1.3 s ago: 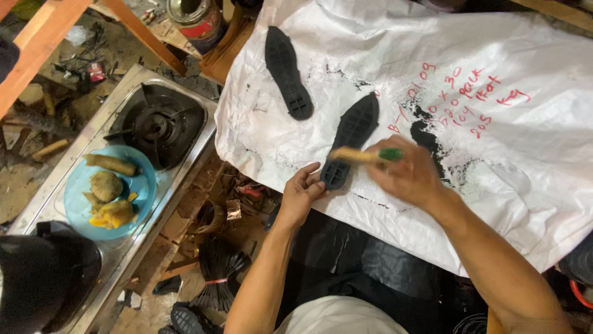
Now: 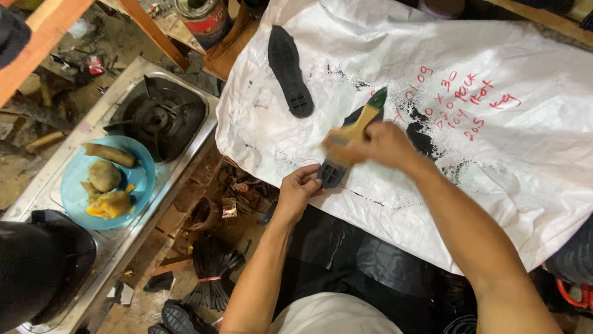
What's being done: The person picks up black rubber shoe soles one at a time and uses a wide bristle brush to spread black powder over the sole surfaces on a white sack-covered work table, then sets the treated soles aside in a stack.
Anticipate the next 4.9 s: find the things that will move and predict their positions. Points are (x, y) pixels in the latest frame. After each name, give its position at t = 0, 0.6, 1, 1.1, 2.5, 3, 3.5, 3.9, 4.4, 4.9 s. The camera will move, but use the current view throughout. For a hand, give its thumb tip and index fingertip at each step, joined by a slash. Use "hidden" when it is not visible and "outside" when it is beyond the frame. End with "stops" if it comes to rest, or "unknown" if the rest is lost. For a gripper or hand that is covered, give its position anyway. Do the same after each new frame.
black rubber shoe sole: (347, 142) (353, 134) (357, 142) (347, 144) (337, 132) (337, 140) (343, 145) (451, 210) outside outside
wide wooden brush with green tip: (355, 129) (452, 98) (348, 150) (362, 131) (358, 129) (379, 98) (434, 121) (405, 205) (376, 215) (374, 210)
left hand: (318, 180)/(321, 167) (320, 157)/(321, 148) (318, 170)/(320, 157) (316, 172)/(316, 160) (311, 166)/(313, 160) (312, 171)/(313, 165) (313, 173)/(315, 164) (413, 238)/(417, 183) (590, 285)/(589, 251) (585, 281)/(577, 248)
right hand: (354, 148)/(364, 144) (428, 109)/(433, 105) (350, 151)/(357, 143) (348, 147)/(357, 143) (350, 140)/(354, 135) (368, 109)/(379, 108) (411, 132)/(418, 132) (392, 209)/(392, 204) (371, 236)/(377, 224) (370, 223)/(374, 214)

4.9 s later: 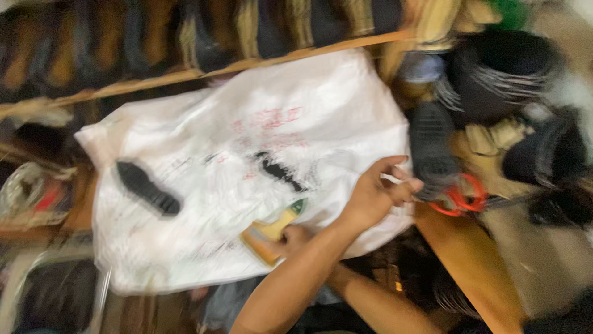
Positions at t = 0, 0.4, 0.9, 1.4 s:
black rubber shoe sole: (147, 188) (147, 188) (154, 165) (170, 169)
wide wooden brush with green tip: (272, 231) (296, 195) (286, 197) (289, 193)
left hand: (412, 184)/(403, 162) (183, 196)/(159, 198) (193, 186)/(168, 186) (185, 183)/(169, 170)
right hand: (273, 244)/(277, 233) (283, 209)/(289, 207) (274, 213)/(280, 211) (278, 207)/(285, 204)

